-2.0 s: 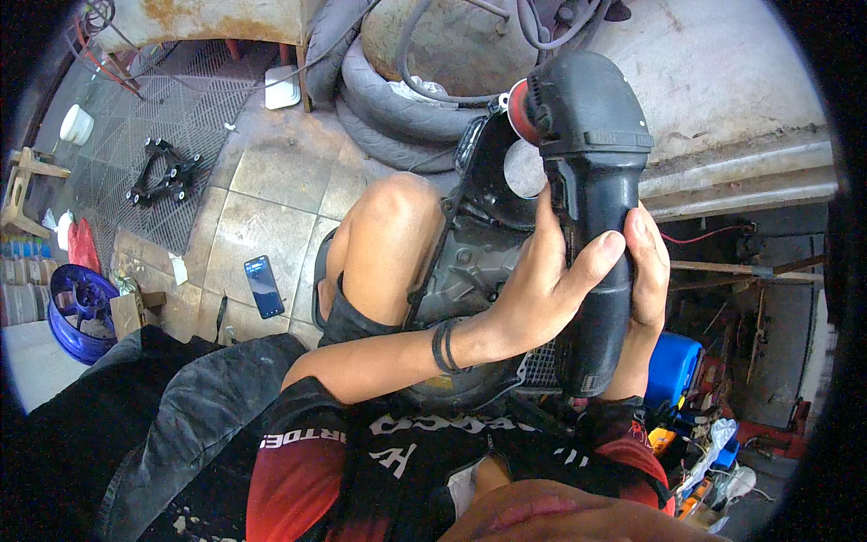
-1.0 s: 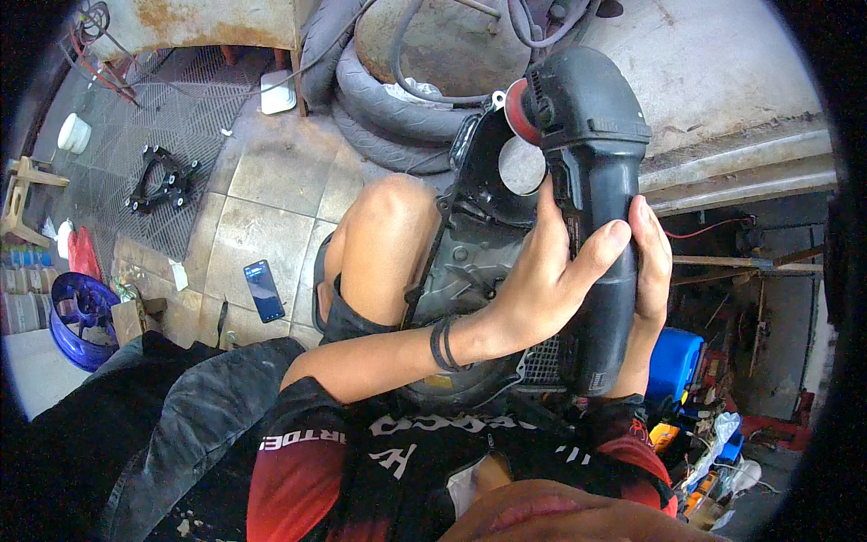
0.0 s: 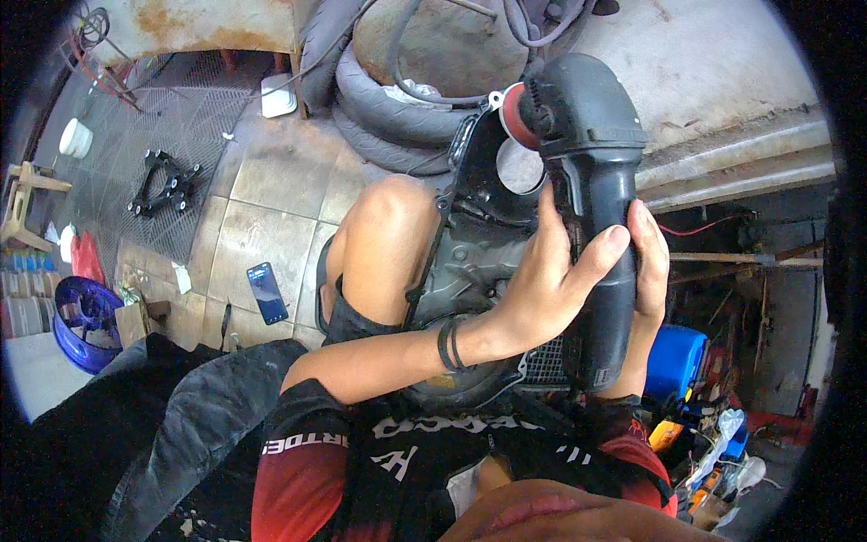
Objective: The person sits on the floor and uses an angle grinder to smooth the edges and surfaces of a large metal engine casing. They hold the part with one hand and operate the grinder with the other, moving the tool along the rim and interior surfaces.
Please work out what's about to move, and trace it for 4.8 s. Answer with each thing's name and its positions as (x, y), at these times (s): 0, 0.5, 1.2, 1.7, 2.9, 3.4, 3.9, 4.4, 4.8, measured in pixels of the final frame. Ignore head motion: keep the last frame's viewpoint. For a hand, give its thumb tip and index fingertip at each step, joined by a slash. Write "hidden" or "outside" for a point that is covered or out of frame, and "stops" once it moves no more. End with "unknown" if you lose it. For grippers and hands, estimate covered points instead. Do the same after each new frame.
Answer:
black angle grinder with red disc: (596, 198) (606, 199) (601, 194) (606, 198) (574, 204) (563, 223) (562, 228) (579, 201) (580, 197)
left hand: (615, 232)/(574, 167) (629, 227)/(589, 167) (622, 221)/(585, 164) (627, 224)/(589, 168) (599, 260)/(558, 194) (590, 286)/(546, 221) (590, 297)/(553, 233) (604, 267)/(567, 199) (609, 265)/(566, 192)
right hand: (636, 200)/(596, 184) (649, 197)/(609, 186) (644, 194)/(604, 185) (647, 198)/(612, 189) (618, 221)/(572, 179) (609, 258)/(559, 194) (608, 270)/(555, 204) (621, 231)/(580, 184) (625, 229)/(583, 180)

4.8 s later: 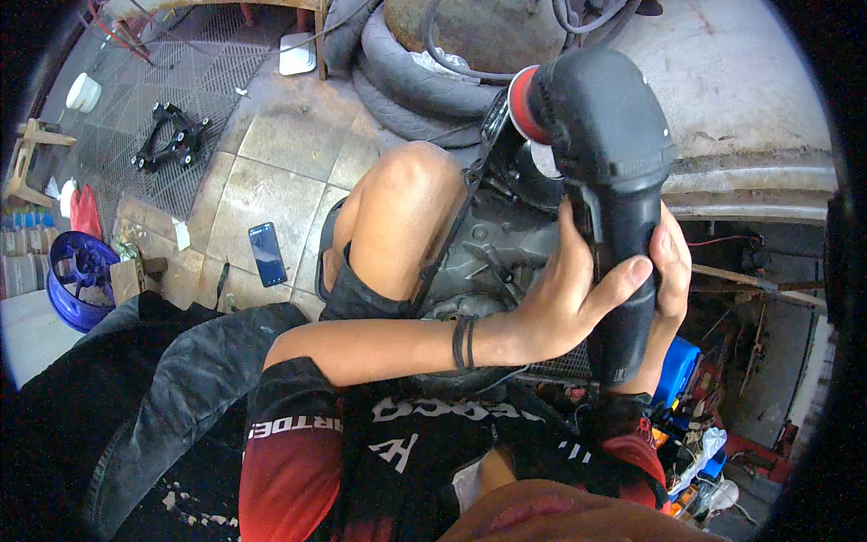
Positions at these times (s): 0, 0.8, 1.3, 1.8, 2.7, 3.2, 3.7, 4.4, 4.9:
black angle grinder with red disc: (616, 192) (611, 197) (603, 207) (602, 210) (601, 211) (625, 175) (631, 170) (625, 180) (641, 178)
left hand: (638, 268)/(602, 185) (628, 269)/(591, 192) (626, 282)/(587, 208) (622, 281)/(583, 208) (623, 285)/(582, 212) (644, 240)/(610, 167) (651, 231)/(616, 160) (644, 245)/(606, 173) (661, 230)/(614, 153)
right hand: (660, 233)/(618, 176) (653, 241)/(608, 181) (652, 253)/(600, 180) (648, 254)/(595, 184) (649, 258)/(592, 186) (665, 208)/(618, 161) (668, 200)/(620, 159) (665, 208)/(617, 163) (676, 197)/(632, 171)

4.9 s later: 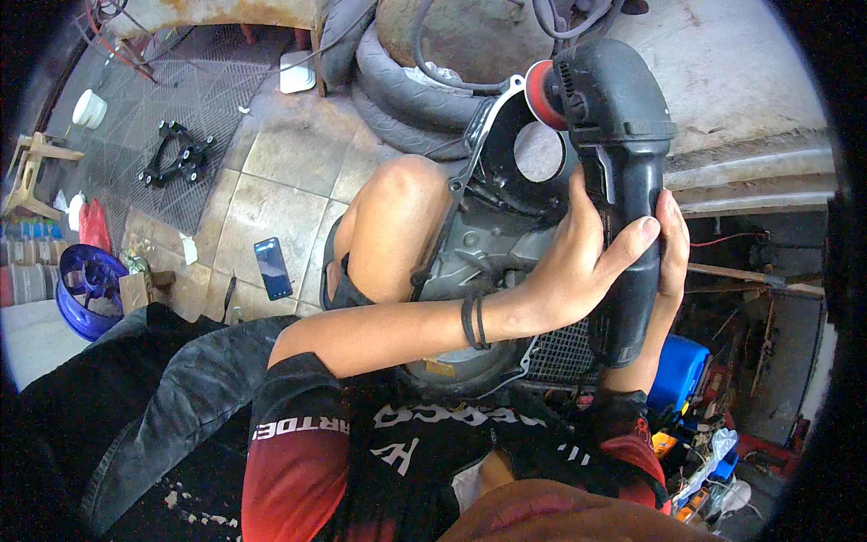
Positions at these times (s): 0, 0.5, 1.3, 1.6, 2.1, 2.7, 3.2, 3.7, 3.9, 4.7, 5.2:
black angle grinder with red disc: (626, 176) (616, 175) (618, 179) (614, 181) (590, 201) (525, 252) (541, 209) (542, 211) (538, 211) (614, 220) (693, 327)
left hand: (647, 226)/(597, 153) (641, 234)/(595, 163) (637, 233)/(605, 164) (635, 243)/(584, 165) (607, 276)/(565, 201) (548, 338)/(523, 250) (555, 320)/(531, 232) (560, 327)/(540, 240) (561, 320)/(545, 236) (569, 303)/(553, 197) (437, 247)/(428, 231)
right hand: (663, 192)/(620, 170) (661, 191)/(611, 166) (659, 198)/(614, 171) (635, 229)/(649, 189) (623, 245)/(605, 198) (573, 299)/(532, 229) (597, 270)/(540, 222) (601, 272)/(539, 238) (587, 278)/(535, 241) (646, 271)/(613, 203) (703, 388)/(685, 289)

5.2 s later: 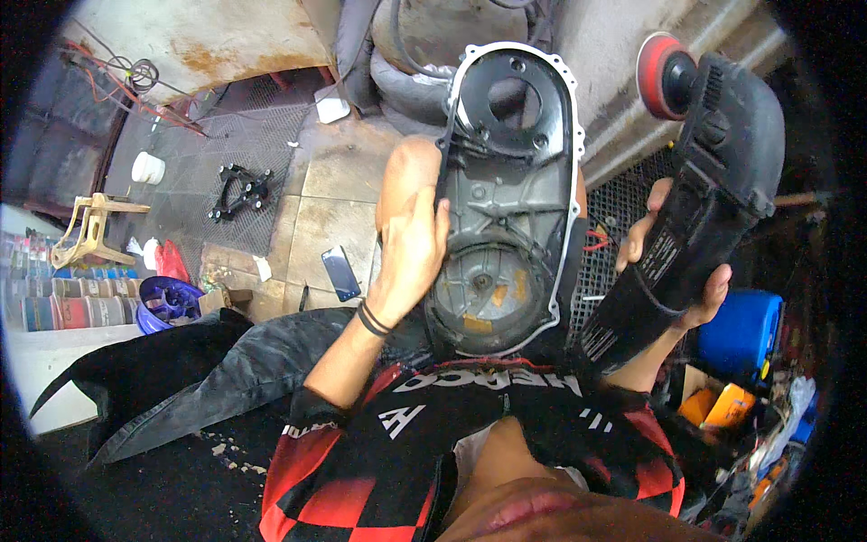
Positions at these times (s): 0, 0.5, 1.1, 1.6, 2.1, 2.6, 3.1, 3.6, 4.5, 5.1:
black angle grinder with red disc: (695, 210) (737, 334) (686, 302) (627, 254) (622, 254) (638, 259) (630, 260) (638, 267) (609, 241) (604, 233)
black metal engine casing: (504, 210) (499, 240) (479, 226) (468, 235) stops
left hand: (444, 205)/(435, 194) (492, 165)/(493, 145) (498, 167)/(500, 151) (604, 327)/(596, 254) (599, 340)/(594, 249) (615, 337)/(613, 246) (605, 353)/(606, 259) (609, 355)/(610, 264) (590, 354)/(580, 250) (580, 362)/(567, 241)
right hand: (728, 276)/(676, 176) (745, 404)/(746, 276) (710, 336)/(684, 270) (653, 266)/(622, 251) (650, 257)/(614, 251) (666, 261)/(628, 254) (661, 274)/(629, 264) (663, 281)/(634, 267) (639, 246)/(608, 235) (631, 237)/(603, 226)

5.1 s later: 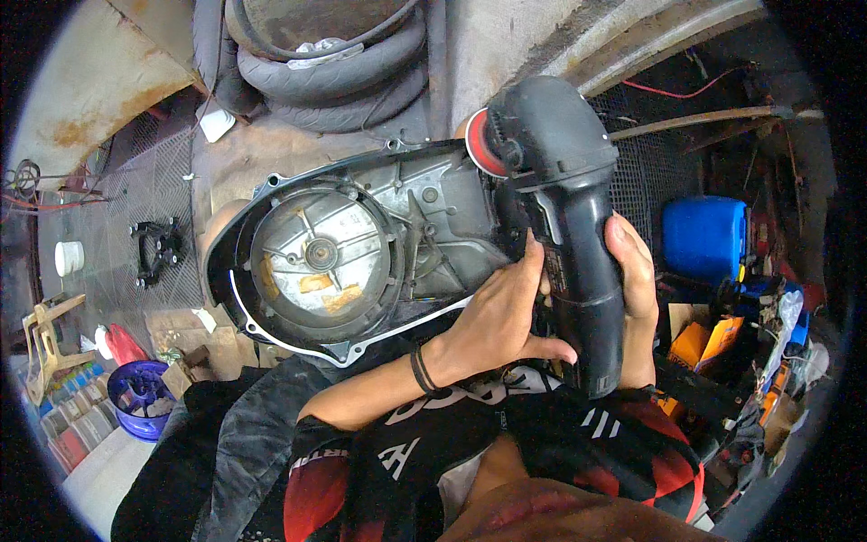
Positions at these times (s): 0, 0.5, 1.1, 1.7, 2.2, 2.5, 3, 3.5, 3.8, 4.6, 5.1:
black angle grinder with red disc: (572, 217) (584, 224) (574, 222) (565, 221) (563, 220) (560, 222) (549, 222) (555, 221) (563, 223) stops
left hand: (568, 366)/(527, 234) (576, 363)/(543, 237) (570, 368)/(536, 240) (561, 371)/(521, 248) (559, 366)/(514, 250) (559, 368)/(520, 256) (554, 368)/(514, 255) (556, 368)/(518, 254) (560, 366)/(524, 254) stops
right hand: (611, 224)/(569, 206) (623, 227)/(584, 216) (616, 229)/(576, 209) (601, 236)/(557, 210) (596, 242)/(553, 201) (595, 246)/(552, 202) (588, 242)/(545, 199) (594, 242)/(550, 207) (599, 243)/(558, 208) (602, 248)/(559, 212) unknown

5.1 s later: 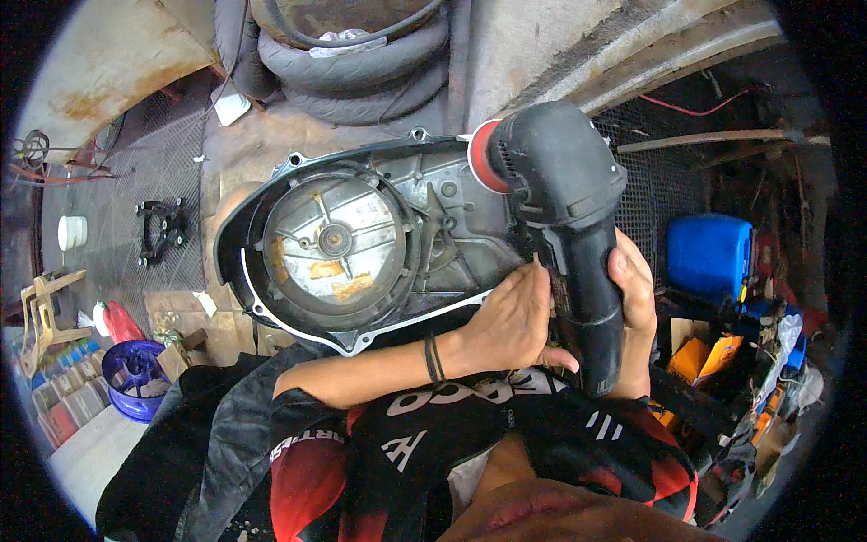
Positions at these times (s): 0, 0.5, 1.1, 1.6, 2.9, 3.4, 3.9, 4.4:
black angle grinder with red disc: (578, 230) (583, 230) (589, 230) (592, 233) (598, 230) stops
left hand: (568, 370)/(540, 261) (571, 370)/(542, 263) (578, 367)/(551, 259) (579, 367)/(551, 264) (588, 361)/(563, 253) (586, 362)/(559, 258) (585, 359)/(558, 254) (589, 357)/(563, 246)

